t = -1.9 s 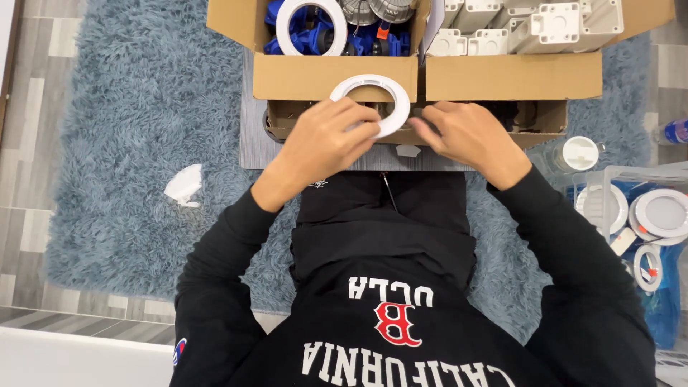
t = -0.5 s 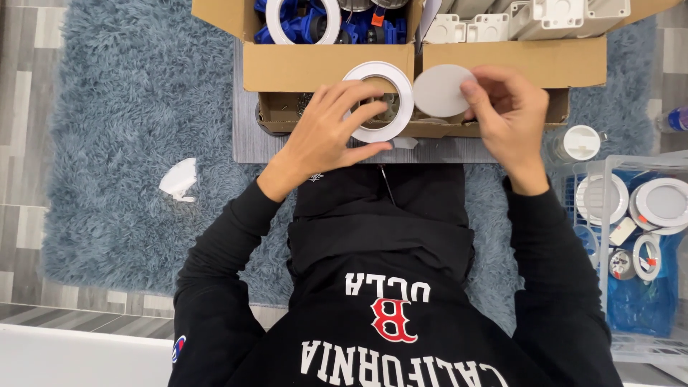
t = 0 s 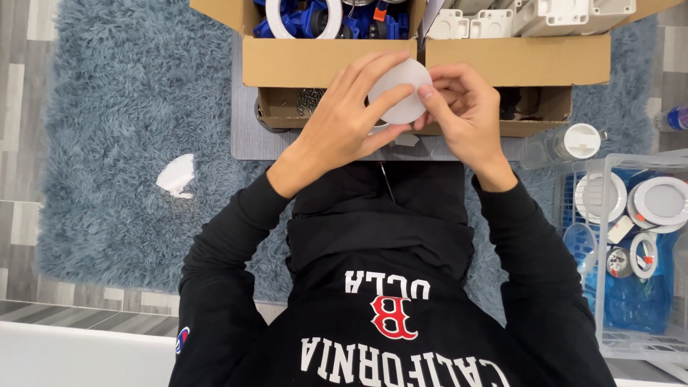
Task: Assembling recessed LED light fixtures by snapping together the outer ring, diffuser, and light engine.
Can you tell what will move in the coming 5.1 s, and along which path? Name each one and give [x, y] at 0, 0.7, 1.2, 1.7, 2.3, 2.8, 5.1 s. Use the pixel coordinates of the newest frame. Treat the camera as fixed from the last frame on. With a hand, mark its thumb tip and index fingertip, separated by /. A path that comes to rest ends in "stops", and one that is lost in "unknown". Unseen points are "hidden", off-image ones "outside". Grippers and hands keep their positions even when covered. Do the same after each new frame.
white plastic outer ring: [381, 97] [379, 96] [381, 100] [378, 101] [386, 92] [395, 105] [376, 100]
frosted white diffuser disc: [400, 91] [383, 96] [382, 101] [378, 101] [385, 93] [392, 101] [371, 93]
gray finned light engine with orange clips: outside outside outside outside outside outside [392, 3]
left hand: [404, 124]/[413, 84] [385, 131]/[384, 93] [380, 134]/[384, 101] [390, 127]/[386, 103] [388, 118]/[382, 113] [390, 118]/[384, 108] outside
right hand: [424, 95]/[426, 79] [417, 125]/[418, 108] [404, 133]/[411, 114] [400, 129]/[408, 112] [388, 194]/[387, 189] [388, 188]/[389, 182] [417, 184]/[412, 173]

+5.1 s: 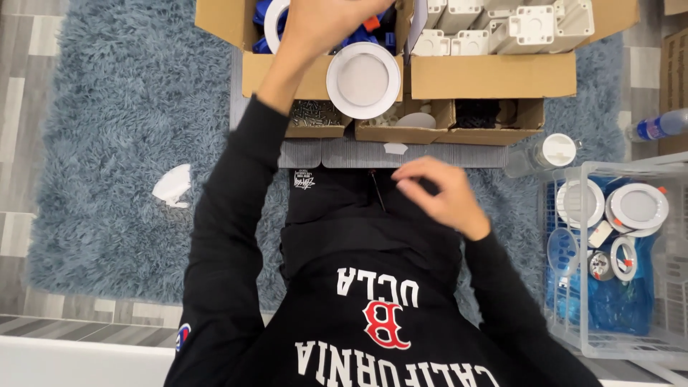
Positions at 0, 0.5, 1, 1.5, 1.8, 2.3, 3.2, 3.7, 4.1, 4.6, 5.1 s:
white plastic outer ring: [363, 80] [363, 80] [363, 80] [363, 80] [363, 80] [363, 80] [365, 88] [397, 118] [412, 164] [424, 157] [449, 183]
gray finned light engine with orange clips: [374, 15] [361, 44] [394, 55] [370, 71] [363, 80] [361, 83] [362, 86] [373, 119] [389, 163] [399, 164] [418, 190]
left hand: outside [407, 64]/[346, 5] [374, 72]/[359, 44] [361, 84]/[355, 47] [355, 91]/[348, 61] [353, 95]/[344, 66] [358, 115]/[370, 61] [375, 154]/[377, 82] [398, 196]/[397, 129] [406, 192]/[411, 132] [437, 225]/[425, 152]
right hand: [404, 188]/[400, 177] [383, 107]/[412, 65] [427, 70]/[439, 54] [383, 86]/[383, 49] [374, 93]/[375, 63] [373, 96]/[371, 68] [371, 98]/[373, 70] [442, 135]/[446, 60] [422, 207]/[422, 102] [420, 212]/[432, 105] [447, 229]/[449, 133]

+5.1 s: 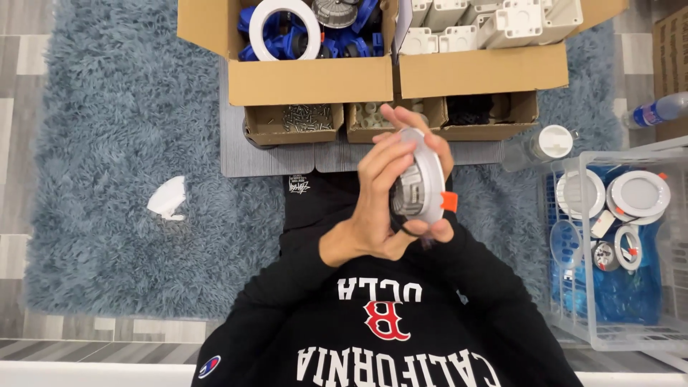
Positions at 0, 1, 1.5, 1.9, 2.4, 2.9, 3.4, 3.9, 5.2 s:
white plastic outer ring: [428, 181] [388, 196] [430, 209] [677, 177] [649, 189] [588, 193] stops
frosted white diffuser disc: hidden hidden [432, 209] [678, 179] [649, 189] [588, 193] stops
gray finned light engine with orange clips: [407, 189] [372, 199] [405, 208] [474, 195] [544, 181] [601, 170] hidden hidden hidden
frosted white diffuser disc: hidden [407, 127] [407, 127] [407, 127] [407, 127] [407, 127] [407, 127] hidden [415, 114]
left hand: [428, 223]/[411, 152] [392, 225]/[378, 165] [393, 235]/[396, 192] [358, 214]/[352, 181] [352, 211]/[343, 183] [352, 209]/[341, 182] [343, 204]/[333, 179] [347, 201]/[335, 180] [298, 25]/outside
right hand: [438, 226]/[432, 131] [409, 196]/[381, 148] [447, 202]/[444, 187] [671, 198]/[681, 195] [659, 204]/[662, 208] [618, 208]/[627, 209] [637, 133]/[627, 126] [373, 138]/[374, 127] [426, 136]/[422, 112]

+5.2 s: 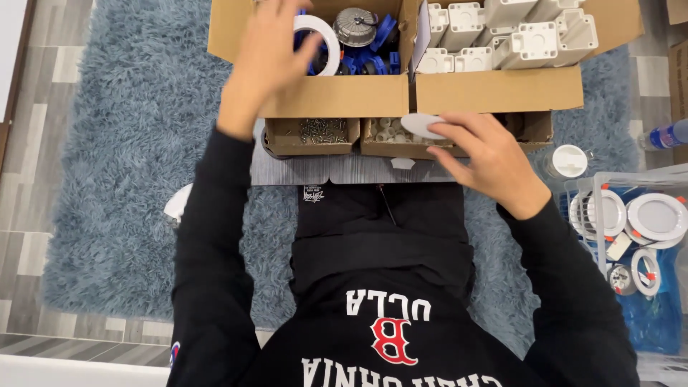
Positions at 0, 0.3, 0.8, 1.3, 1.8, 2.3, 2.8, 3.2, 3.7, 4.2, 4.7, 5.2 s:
white plastic outer ring: [308, 46] [305, 47] [324, 41] [362, 119] [363, 115] [369, 124] [372, 123] [374, 122] [372, 120] [373, 114] [369, 105] [368, 106]
frosted white diffuser disc: [426, 126] [442, 119] [473, 112] [461, 102] [387, 119] [368, 122] [369, 123] [372, 122] [372, 121] [372, 113] [369, 104] [368, 105]
left hand: [315, 38]/[307, 5] [297, 36]/[294, 10] [312, 33]/[318, 24] [355, 147]/[355, 146] [364, 158]/[360, 147] [367, 148]/[372, 113] [367, 151]/[370, 111] [366, 150]/[368, 118] [357, 130]/[364, 117] [373, 137]/[365, 109] [357, 122]/[361, 97] [356, 43]/[334, 23]
right hand: [436, 148]/[434, 125] [450, 146]/[452, 118] [471, 134]/[486, 108] [451, 136]/[479, 84] [390, 149]/[400, 110] [378, 146]/[379, 115] [372, 157]/[390, 98] [374, 152]/[391, 92] [375, 150]/[391, 91] [377, 139]/[392, 87] [384, 140]/[395, 100] [389, 140]/[400, 103]

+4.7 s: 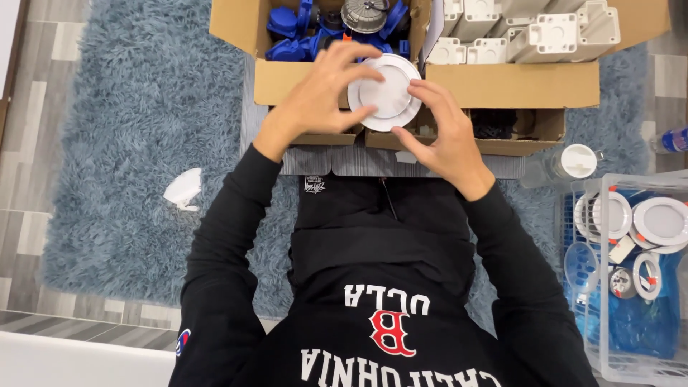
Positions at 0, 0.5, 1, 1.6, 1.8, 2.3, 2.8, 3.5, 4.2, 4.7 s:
white plastic outer ring: [385, 92] [385, 93] [384, 99] [384, 99] [384, 99] [384, 99] [384, 99] [387, 94] [398, 100] [439, 178]
gray finned light engine with orange clips: [364, 14] [368, 14] [386, 14] [418, 84] [413, 83] [390, 91] [384, 92] [385, 91] [392, 100] [418, 174]
left hand: [370, 110]/[375, 84] [372, 28]/[351, 6] [381, 46]/outside [394, 114]/[423, 47] [409, 104]/[418, 47] [387, 112]/[393, 63] [379, 114]/[384, 66] [374, 114]/[382, 68] [393, 124]/[400, 70] [414, 212]/[422, 137]
right hand: [397, 130]/[411, 90] [402, 131]/[416, 93] [441, 101]/[452, 67] [438, 82]/[447, 54] [434, 79]/[451, 53] [406, 88]/[411, 72] [396, 90]/[400, 75] [393, 90]/[399, 74] [402, 97]/[417, 58] [435, 251]/[452, 122]

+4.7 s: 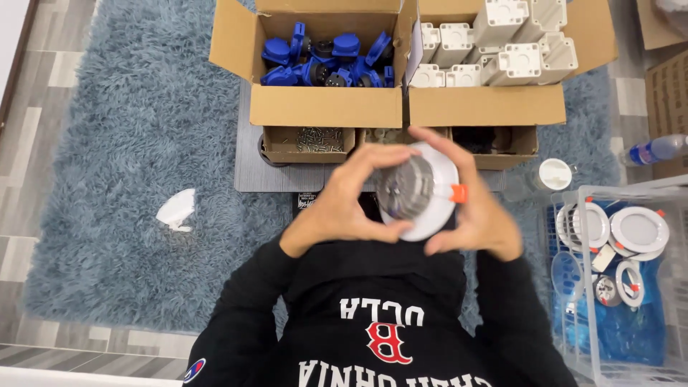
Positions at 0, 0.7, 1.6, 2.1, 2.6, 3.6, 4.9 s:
white plastic outer ring: [424, 191] [443, 197] [431, 189] [451, 199] [536, 219] [608, 221] [603, 209]
gray finned light engine with orange clips: [404, 188] [421, 203] [415, 197] [434, 203] [519, 212] hidden hidden
left hand: [404, 225]/[407, 155] [424, 217]/[433, 168] [432, 227]/[424, 164] [443, 236]/[442, 179] [411, 262]/[436, 229] [361, 243]/[367, 220] unknown
right hand: [425, 262]/[434, 141] [422, 251]/[463, 150] [431, 235]/[440, 145] [451, 248]/[459, 163] [512, 259]/[547, 190] [589, 212]/[639, 219] [675, 182]/[676, 166]

